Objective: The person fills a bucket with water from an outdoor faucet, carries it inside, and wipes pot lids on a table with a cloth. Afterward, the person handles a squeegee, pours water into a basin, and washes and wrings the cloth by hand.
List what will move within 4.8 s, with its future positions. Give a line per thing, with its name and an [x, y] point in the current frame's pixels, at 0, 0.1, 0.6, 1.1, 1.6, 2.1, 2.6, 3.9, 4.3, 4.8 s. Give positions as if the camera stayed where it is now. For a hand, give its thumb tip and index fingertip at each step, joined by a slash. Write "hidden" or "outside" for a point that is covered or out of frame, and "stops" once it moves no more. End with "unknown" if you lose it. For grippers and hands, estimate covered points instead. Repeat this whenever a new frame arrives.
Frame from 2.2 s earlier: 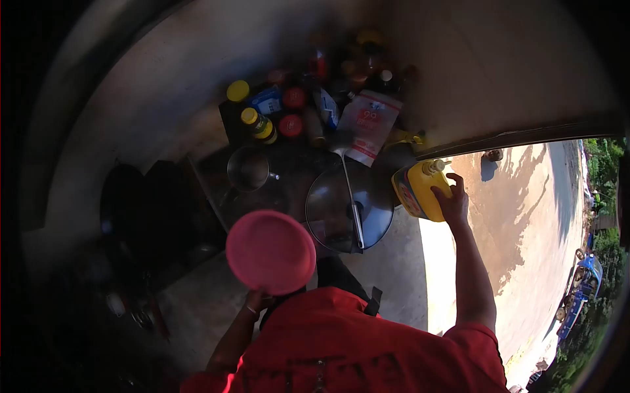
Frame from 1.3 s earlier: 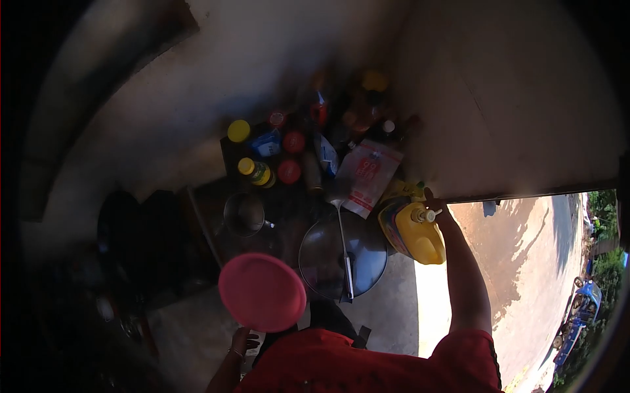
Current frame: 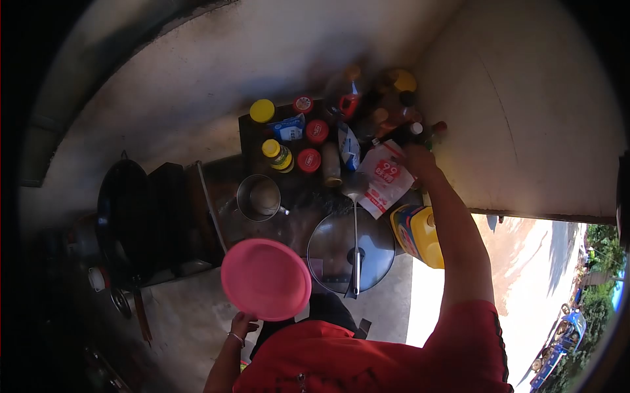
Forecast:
white and red plastic pouch: [385, 177] [390, 178] [417, 167] [408, 162] stops
long metal spatula: [355, 228] [355, 228] [355, 228] [355, 228] [355, 228] [373, 231] [282, 247] [230, 355] outside [258, 392]
stainless steel mug: [259, 197] [259, 197] [259, 197] [259, 197] [259, 197] [259, 197] hidden [257, 201] [286, 160] [236, 257]
left hand: [251, 313]/[252, 315] [251, 311]/[252, 314] [252, 310]/[252, 311] [253, 311]/[254, 311] [258, 303]/[259, 307] [333, 282]/[331, 280] [294, 274]/[297, 277] [235, 372]/[237, 373] outside outside
right hand: [398, 161]/[406, 153] [407, 161]/[415, 158] [431, 158]/[438, 163] [428, 159]/[437, 157] [371, 221]/[377, 214] [358, 272]/[366, 267] [368, 205]/[374, 199] [279, 226]/[292, 216] [303, 179]/[307, 176] [217, 272]/[226, 269]

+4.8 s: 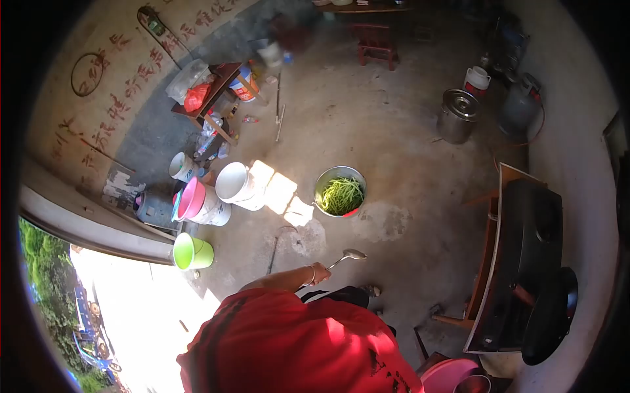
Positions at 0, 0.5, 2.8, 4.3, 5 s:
long metal spatula: [335, 263] [262, 297] hidden outside outside
stainless steel mug: [472, 385] [390, 269] outside hidden hidden
left hand: [329, 276]/[326, 279] [268, 307]/[270, 312] [384, 327]/[390, 317] outside outside
right hand: [475, 357]/[469, 357] [413, 281]/[406, 280] outside outside unknown

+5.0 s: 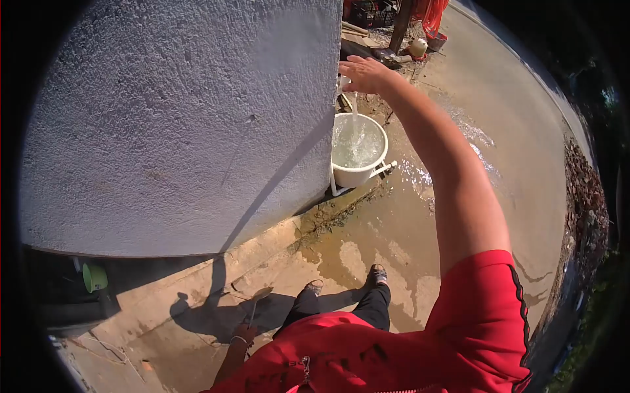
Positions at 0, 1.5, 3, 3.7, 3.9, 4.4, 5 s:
long metal spatula: [253, 311] [376, 298] [438, 265] [485, 264] [476, 282] [489, 311] [390, 350]
white plastic bucket with wire handle: [355, 147] [355, 147] [357, 138] [397, 185] [400, 214] [364, 307] [257, 353]
left hand: [257, 327]/[256, 332] [392, 303]/[396, 309] [446, 259]/[452, 256] [492, 258]/[495, 255] [482, 276]/[486, 272] [490, 305]/[493, 300] [392, 345]/[397, 339]
right hand: [348, 90]/[338, 70] [374, 113]/[374, 124] [362, 130]/[366, 126] [390, 169]/[395, 163] [394, 197]/[399, 192] [358, 306]/[363, 300] [240, 366]/[241, 362]

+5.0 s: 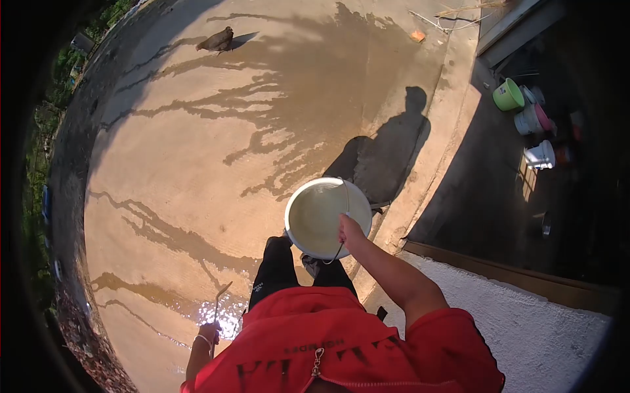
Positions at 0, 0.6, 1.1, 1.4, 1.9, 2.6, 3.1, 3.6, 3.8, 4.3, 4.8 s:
long metal spatula: [216, 314] [263, 186] [411, 106] [453, 76] [501, 83] [536, 129] [550, 149] [543, 138] [541, 146] [541, 152] [551, 156]
white plastic bucket with wire handle: [328, 218] [442, 168] [492, 182] [507, 202] [503, 226] [493, 233] stops
left hand: [219, 325]/[220, 331] [270, 203]/[265, 210] [408, 111]/[409, 109] [453, 78]/[452, 75] [500, 85]/[504, 83] [536, 129]/[536, 126] [550, 147]/[549, 143] [543, 136]/[545, 133] [543, 142]/[545, 140] [543, 147]/[544, 144] [552, 150]/[553, 146]
right hand: [341, 214]/[343, 223] [465, 164]/[464, 169] [516, 185]/[515, 187] [527, 206]/[526, 208] [524, 229]/[523, 229] [519, 248]/[517, 251] [534, 190]/[531, 191] [510, 206]/[506, 205] [506, 210]/[503, 209] [508, 205]/[508, 204] [538, 180]/[536, 184]

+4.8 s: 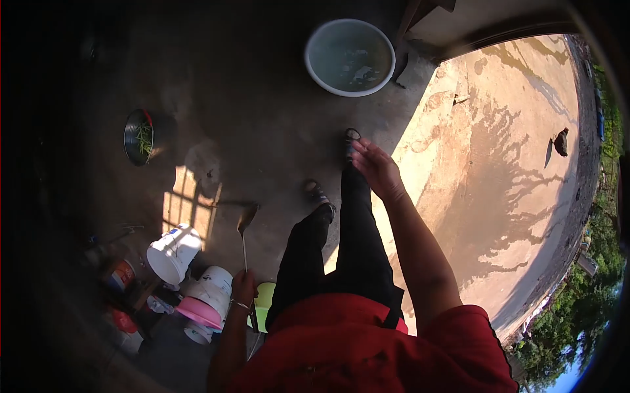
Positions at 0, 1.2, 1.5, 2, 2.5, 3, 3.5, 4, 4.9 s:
long metal spatula: [245, 255] [290, 244] [249, 223] [166, 177] [135, 83] outside outside outside outside
stainless steel mug: outside outside outside outside outside outside hidden outside [339, 13]
left hand: [252, 270]/[253, 280] [294, 256]/[293, 270] [256, 234]/[257, 248] [167, 188]/[172, 204] [128, 99]/[127, 115] outside unknown
right hand: [371, 150]/[362, 141] [489, 224]/[485, 231] [457, 223]/[454, 223] [323, 163]/[333, 152] outside outside unknown

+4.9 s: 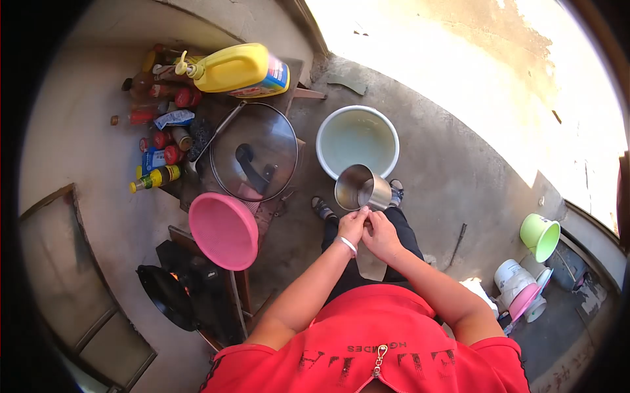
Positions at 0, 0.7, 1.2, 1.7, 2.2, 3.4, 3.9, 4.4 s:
stainless steel mug: [362, 189] [351, 127] [405, 119] outside outside [299, 236] [193, 101] [203, 99]
left hand: [365, 207]/[372, 212] [360, 136]/[355, 137] [394, 135]/[387, 143] [487, 19]/[486, 16] outside [349, 334]/[339, 333] [354, 328]/[355, 324] [283, 296]/[288, 295]
right hand: [365, 228]/[368, 218] [436, 238]/[434, 238] [442, 175]/[437, 181] [458, 21]/[450, 19] [521, 0]/[510, 7] [318, 236]/[339, 240] [215, 112]/[206, 104] [238, 170]/[253, 167]

